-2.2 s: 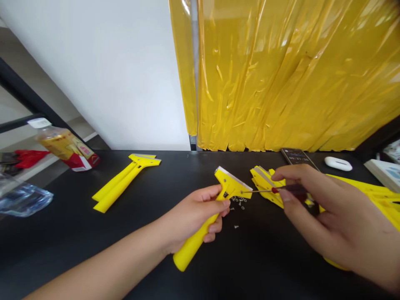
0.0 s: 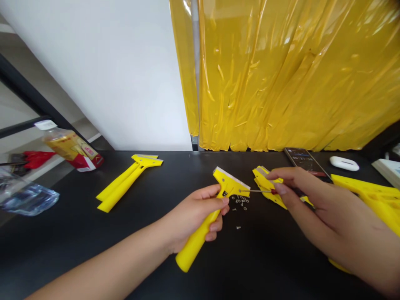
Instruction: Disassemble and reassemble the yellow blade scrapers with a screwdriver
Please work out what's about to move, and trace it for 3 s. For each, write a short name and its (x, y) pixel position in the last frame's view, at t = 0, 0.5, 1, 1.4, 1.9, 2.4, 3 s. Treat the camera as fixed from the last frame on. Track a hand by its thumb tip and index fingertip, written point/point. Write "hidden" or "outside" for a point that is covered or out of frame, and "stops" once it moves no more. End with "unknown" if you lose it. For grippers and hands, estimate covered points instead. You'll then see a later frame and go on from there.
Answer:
red-handled screwdriver: (278, 193) (274, 190) (273, 204) (276, 200) stops
yellow blade scraper: (209, 219) (213, 227) (214, 235) (214, 237) (215, 233) (214, 237) (215, 237)
left hand: (235, 202)/(222, 202) (240, 213)/(234, 212) (242, 222)/(235, 225) (245, 225)/(239, 223) (243, 220)/(237, 220) stops
right hand: (277, 190)/(269, 179) (277, 192)/(271, 185) (280, 209)/(269, 206) (281, 208)/(268, 202) (278, 206)/(272, 194) (276, 202)/(271, 193) (281, 208)/(275, 198)

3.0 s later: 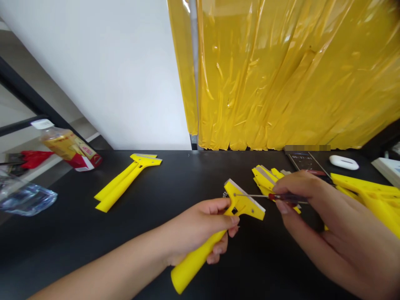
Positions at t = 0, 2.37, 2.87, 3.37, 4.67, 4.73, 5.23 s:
red-handled screwdriver: (276, 197) hidden hidden hidden (281, 171) stops
yellow blade scraper: (214, 237) hidden (350, 205) hidden hidden hidden hidden
yellow blade scraper: (127, 182) (127, 182) (124, 178) (174, 187) (201, 207) stops
left hand: (243, 221)/(237, 221) (184, 170)/(179, 160) (151, 169)/(148, 164) (193, 172)/(188, 176) (222, 193)/(212, 193) stops

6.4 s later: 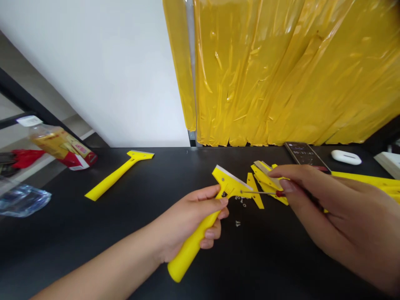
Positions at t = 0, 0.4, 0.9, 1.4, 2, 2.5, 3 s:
red-handled screwdriver: (280, 193) (278, 196) (279, 190) (276, 191) (273, 192) (270, 192) (262, 203)
yellow blade scraper: (206, 223) (206, 224) (205, 222) (206, 225) (210, 228) (211, 230) (211, 236)
left hand: (232, 201)/(224, 199) (232, 200)/(224, 200) (230, 201)/(221, 201) (232, 203)/(223, 199) (236, 208)/(231, 211) (239, 210)/(233, 213) (240, 218)/(239, 220)
right hand: (284, 194)/(270, 181) (281, 199)/(273, 188) (284, 190)/(276, 179) (280, 195)/(272, 187) (278, 197)/(272, 189) (274, 196)/(267, 190) (279, 215)/(263, 205)

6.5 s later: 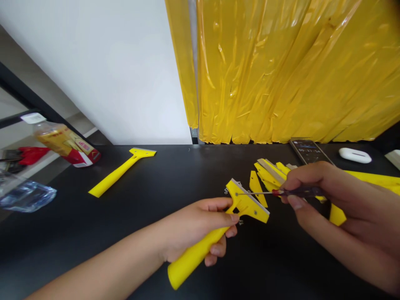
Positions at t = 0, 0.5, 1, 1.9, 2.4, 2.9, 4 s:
red-handled screwdriver: hidden hidden (309, 176) (265, 194) (279, 184) hidden (275, 200)
yellow blade scraper: (215, 235) (217, 235) (211, 191) (211, 201) stops
yellow clamp plate with blade: hidden hidden hidden (240, 187) (252, 178) hidden (269, 174)
left hand: (248, 218)/(240, 221) (248, 224)/(243, 223) (224, 193)/(230, 178) (216, 202)/(223, 182) (214, 199)/(221, 179) (215, 203)/(227, 180) (216, 201)/(223, 183)

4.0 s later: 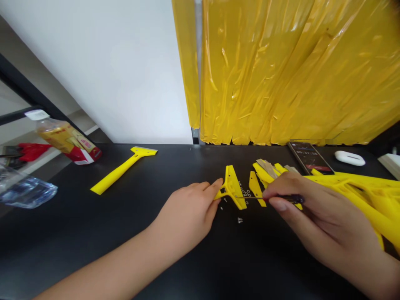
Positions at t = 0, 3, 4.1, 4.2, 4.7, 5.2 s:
red-handled screwdriver: (275, 198) (292, 223) (315, 195) (299, 190) (277, 187) (280, 178)
yellow blade scraper: (214, 196) (300, 179) stops
yellow blade scraper: (123, 168) (139, 167) (206, 211) stops
left hand: (217, 199)/(223, 183) (155, 167)/(155, 159) (221, 182)/(217, 190) (223, 185)/(217, 191) (228, 193)/(222, 199) (226, 191)/(219, 198)
right hand: (271, 200)/(267, 202) (308, 236)/(291, 218) (322, 202)/(315, 188) (306, 199)/(302, 187) (282, 191)/(275, 187) (287, 176)/(281, 177)

